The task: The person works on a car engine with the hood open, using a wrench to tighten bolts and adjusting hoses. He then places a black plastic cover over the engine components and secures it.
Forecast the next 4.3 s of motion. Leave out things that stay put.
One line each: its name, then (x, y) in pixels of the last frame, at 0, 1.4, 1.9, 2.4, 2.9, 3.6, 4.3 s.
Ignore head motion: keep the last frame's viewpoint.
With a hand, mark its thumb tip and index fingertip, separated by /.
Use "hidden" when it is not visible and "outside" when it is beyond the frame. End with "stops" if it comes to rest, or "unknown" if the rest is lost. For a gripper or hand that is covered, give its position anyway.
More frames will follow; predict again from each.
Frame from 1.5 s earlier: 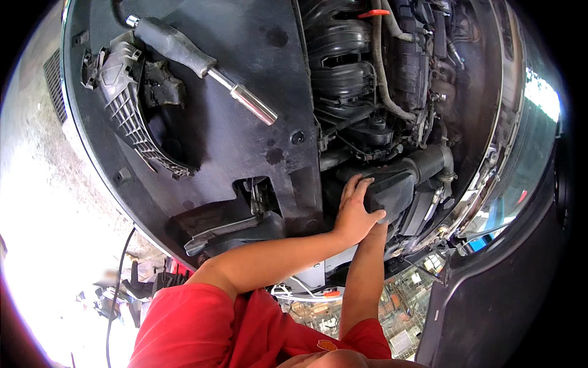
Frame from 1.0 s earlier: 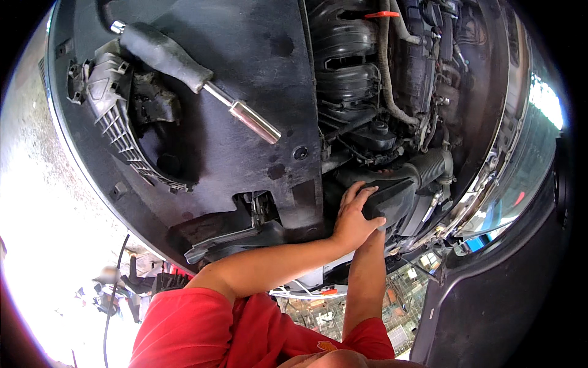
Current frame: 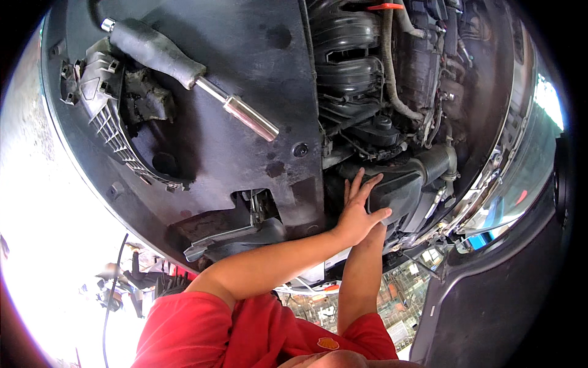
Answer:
black air intake hose with resonator box: (415, 171) (407, 167) (403, 162) (395, 159) (387, 150) stops
left hand: (388, 213)/(378, 175) (374, 203)/(368, 170) (373, 195)/(370, 165) (444, 164)/(461, 166) (430, 152)/(442, 147) (436, 163)/(441, 146) (442, 168)/(434, 146)
right hand: (394, 197)/(381, 181) (379, 166)/(369, 154) (386, 179)/(380, 166) (422, 210)/(435, 208) (419, 205)/(433, 202) stops

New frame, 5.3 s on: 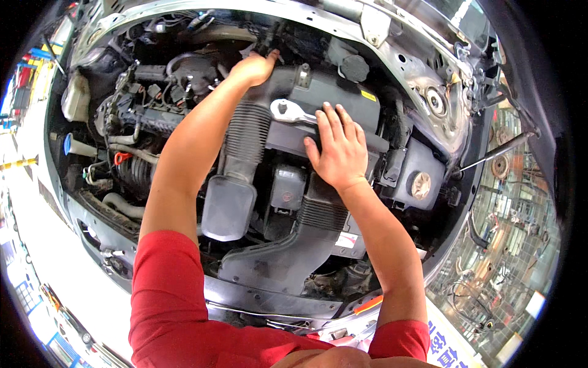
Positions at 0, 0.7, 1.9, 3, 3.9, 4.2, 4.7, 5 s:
left hand: (276, 52)/(249, 57) (274, 63)/(263, 63) (107, 248)/(102, 240) (190, 243)/(193, 235) (205, 204)/(210, 210) (214, 197)/(217, 207) (222, 193)/(227, 200) (221, 191)/(223, 204)
right hand: (311, 139)/(321, 112) (315, 141)/(326, 114) (358, 331)/(368, 319) (259, 253)/(265, 237) stops

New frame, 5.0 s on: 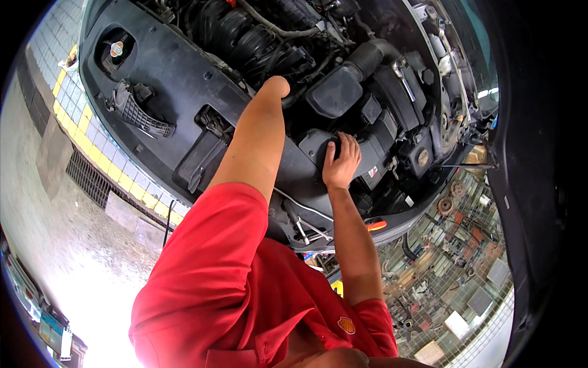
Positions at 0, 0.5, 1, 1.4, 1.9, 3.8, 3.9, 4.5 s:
left hand: (283, 88)/(278, 100) (284, 89)/(288, 95) (282, 83)/(282, 91) (282, 87)/(277, 88) (280, 88)/(278, 91) (274, 83)/(276, 88) (267, 79)/(267, 83) (281, 84)/(277, 83)

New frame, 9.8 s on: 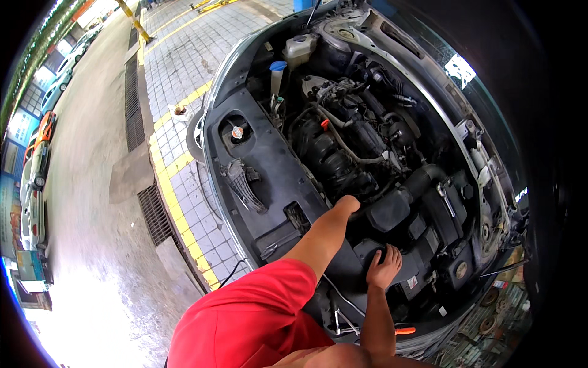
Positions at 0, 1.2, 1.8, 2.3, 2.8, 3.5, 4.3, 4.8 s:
socket driver with dark gray handle: hidden hidden hidden hidden hidden hidden (336, 201) (365, 247)
left hand: (355, 204)/(353, 207) (349, 204)/(349, 204) (343, 203)/(341, 204) (343, 201)/(343, 205) (342, 204)/(340, 205) (338, 202)/(337, 203) (331, 206)/(320, 200) (358, 266)/(361, 259)

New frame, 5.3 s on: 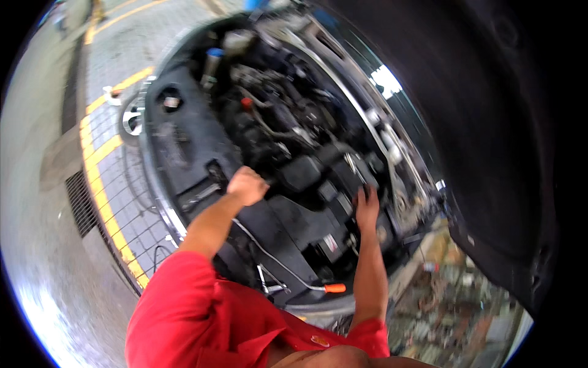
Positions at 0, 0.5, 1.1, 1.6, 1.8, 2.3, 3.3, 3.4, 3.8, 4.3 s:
socket driver with dark gray handle: (338, 173) (373, 157) (361, 158) (363, 160) (361, 159) (359, 156) (370, 165) (358, 157) (374, 168) (367, 160)
right hand: (360, 191)/(364, 184) (374, 156)/(377, 155) (365, 159)/(366, 161) (367, 160)/(369, 164) (365, 158)/(368, 161) (368, 156)/(371, 161) (372, 165)/(373, 169) (367, 155)/(369, 159) (375, 164)/(377, 168) (369, 159)/(373, 163)

